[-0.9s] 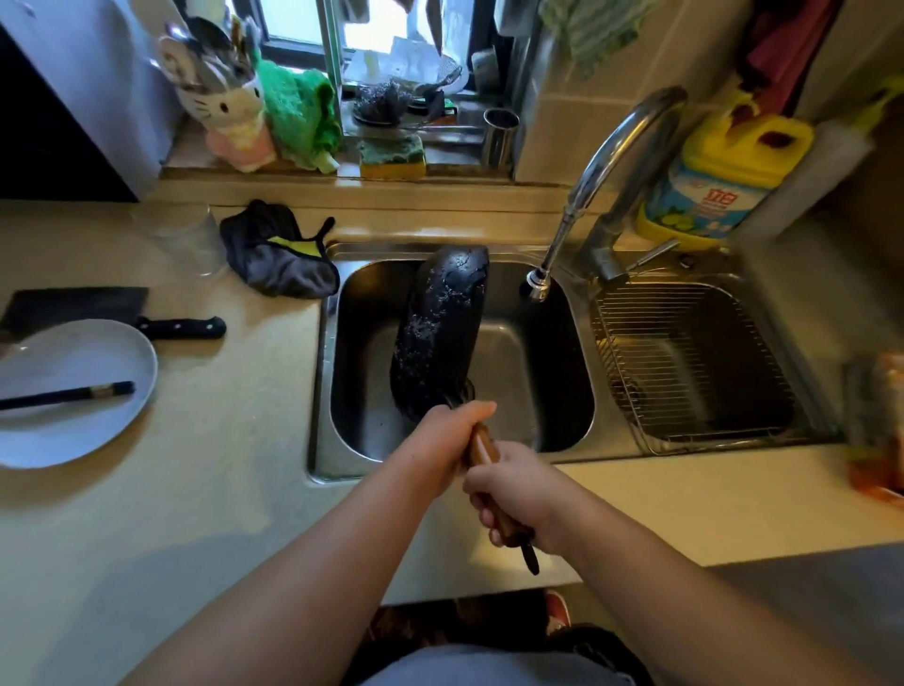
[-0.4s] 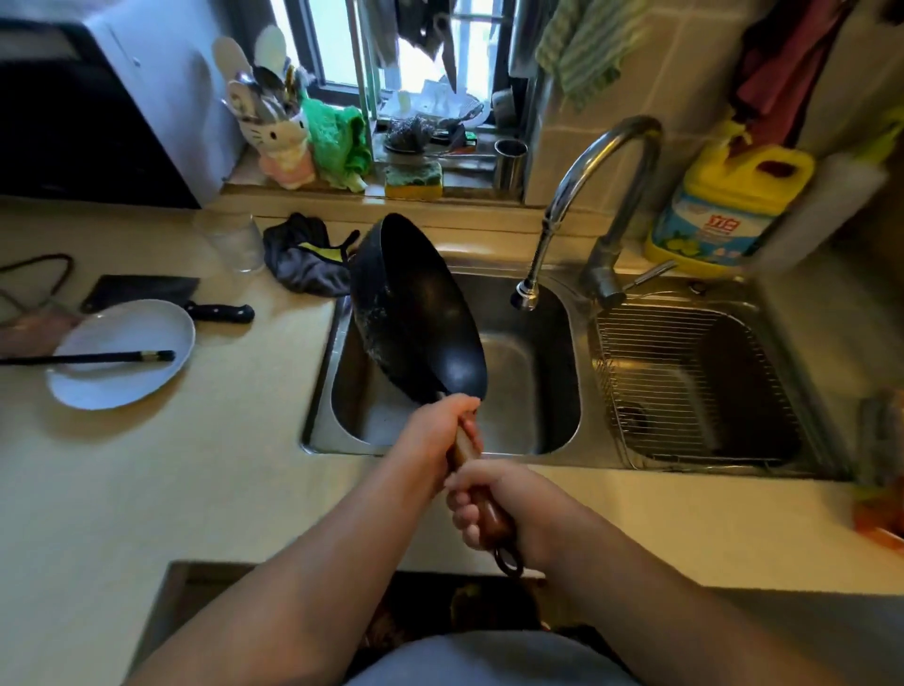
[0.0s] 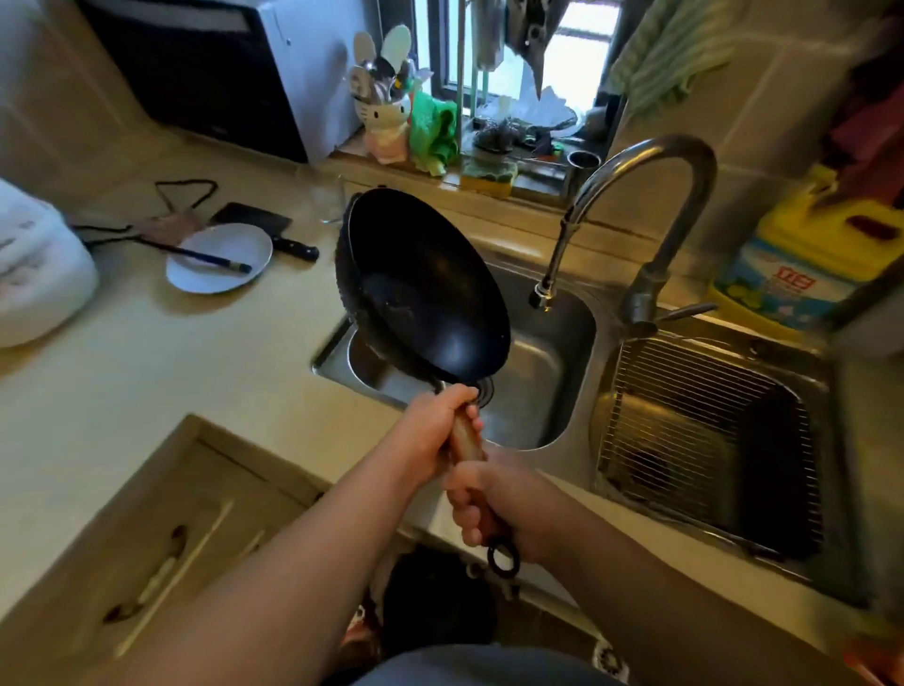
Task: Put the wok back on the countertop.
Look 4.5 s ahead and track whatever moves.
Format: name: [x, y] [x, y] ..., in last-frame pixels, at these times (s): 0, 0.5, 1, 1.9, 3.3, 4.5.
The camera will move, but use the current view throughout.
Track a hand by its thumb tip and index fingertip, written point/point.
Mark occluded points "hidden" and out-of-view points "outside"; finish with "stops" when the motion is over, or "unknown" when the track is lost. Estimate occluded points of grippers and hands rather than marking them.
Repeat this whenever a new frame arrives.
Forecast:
black wok with wooden handle: [422, 290] [167, 442] outside hidden hidden hidden
left hand: [476, 396]/[474, 405] [354, 485]/[361, 523] outside unknown
right hand: [443, 491]/[443, 473] [372, 639]/[360, 643] outside unknown

